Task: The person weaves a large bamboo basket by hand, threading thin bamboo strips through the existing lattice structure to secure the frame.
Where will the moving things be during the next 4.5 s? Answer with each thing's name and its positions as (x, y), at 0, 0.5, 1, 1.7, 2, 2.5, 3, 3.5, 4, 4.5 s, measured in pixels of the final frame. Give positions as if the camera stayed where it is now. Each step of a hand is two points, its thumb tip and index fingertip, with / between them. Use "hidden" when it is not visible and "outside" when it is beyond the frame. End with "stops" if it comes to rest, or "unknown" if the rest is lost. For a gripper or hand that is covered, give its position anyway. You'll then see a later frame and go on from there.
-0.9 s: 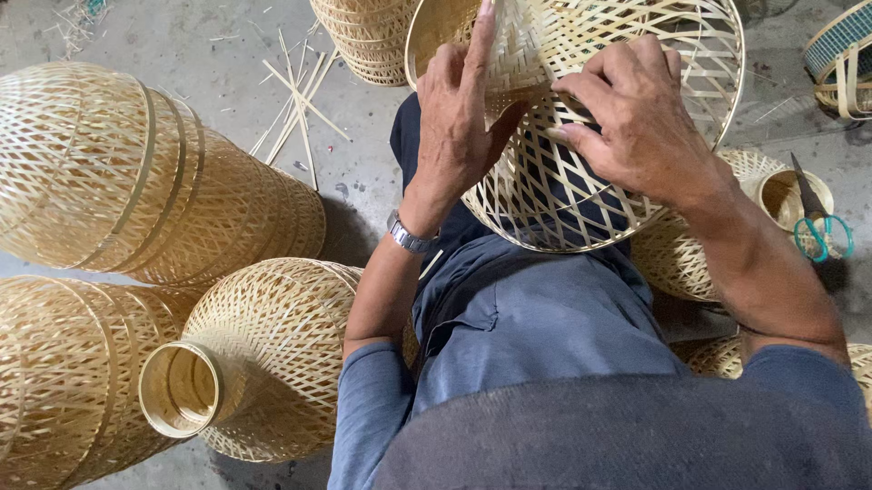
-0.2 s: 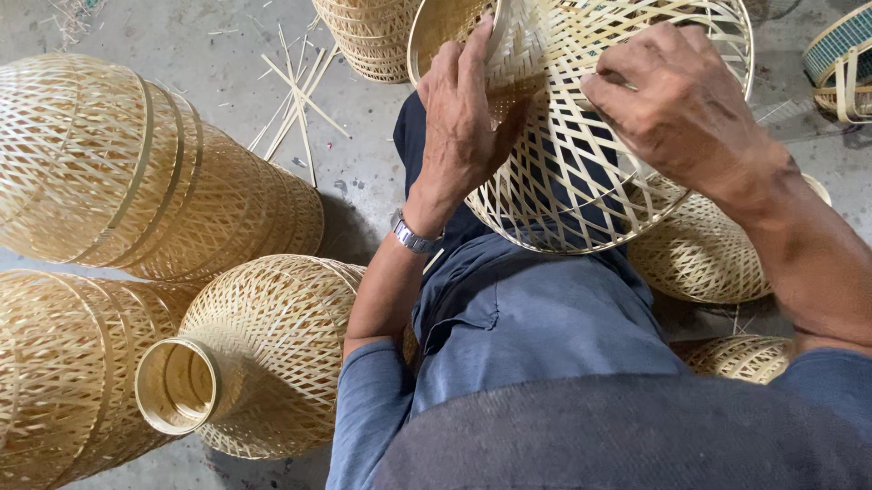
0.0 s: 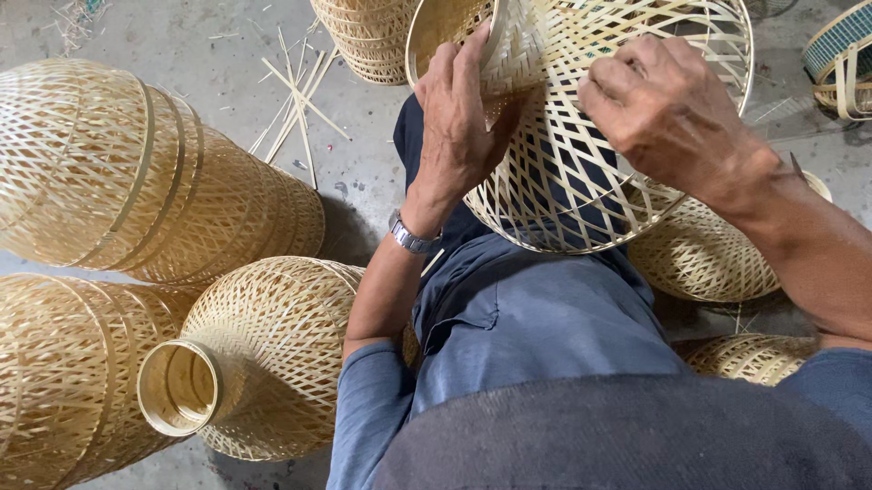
left hand: (522, 100)/(481, 24) (525, 100)/(478, 31) (528, 108)/(482, 27) (546, 118)/(493, 13) (547, 113)/(498, 9) (554, 126)/(511, 13) (552, 119)/(522, 31) (558, 106)/(527, 43) stops
right hand: (598, 93)/(591, 82) (587, 98)/(587, 84) (589, 95)/(611, 94) (594, 89)/(605, 91) (591, 82)/(602, 81) (588, 82)/(597, 80) (584, 86)/(586, 76) (586, 85)/(592, 76) (570, 115)/(584, 89) (560, 106)/(547, 76)

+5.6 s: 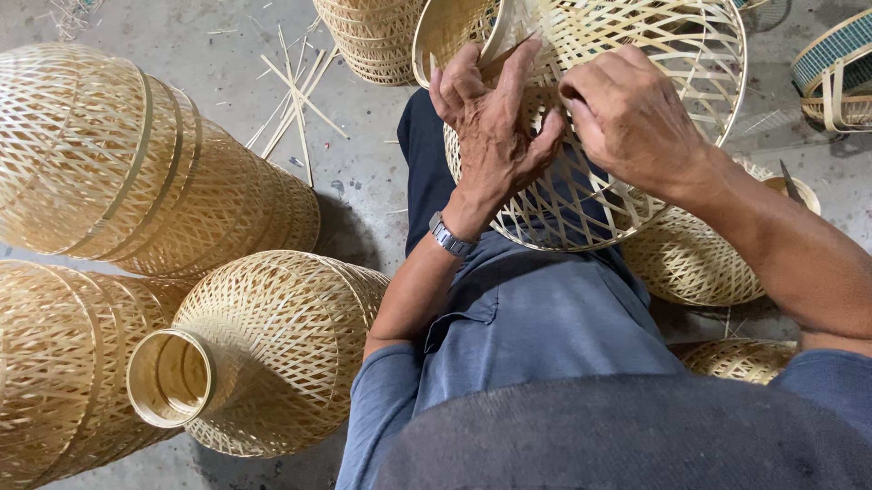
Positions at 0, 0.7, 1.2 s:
right hand: (566, 101)/(571, 90) (551, 105)/(542, 75) (568, 115)/(552, 90)

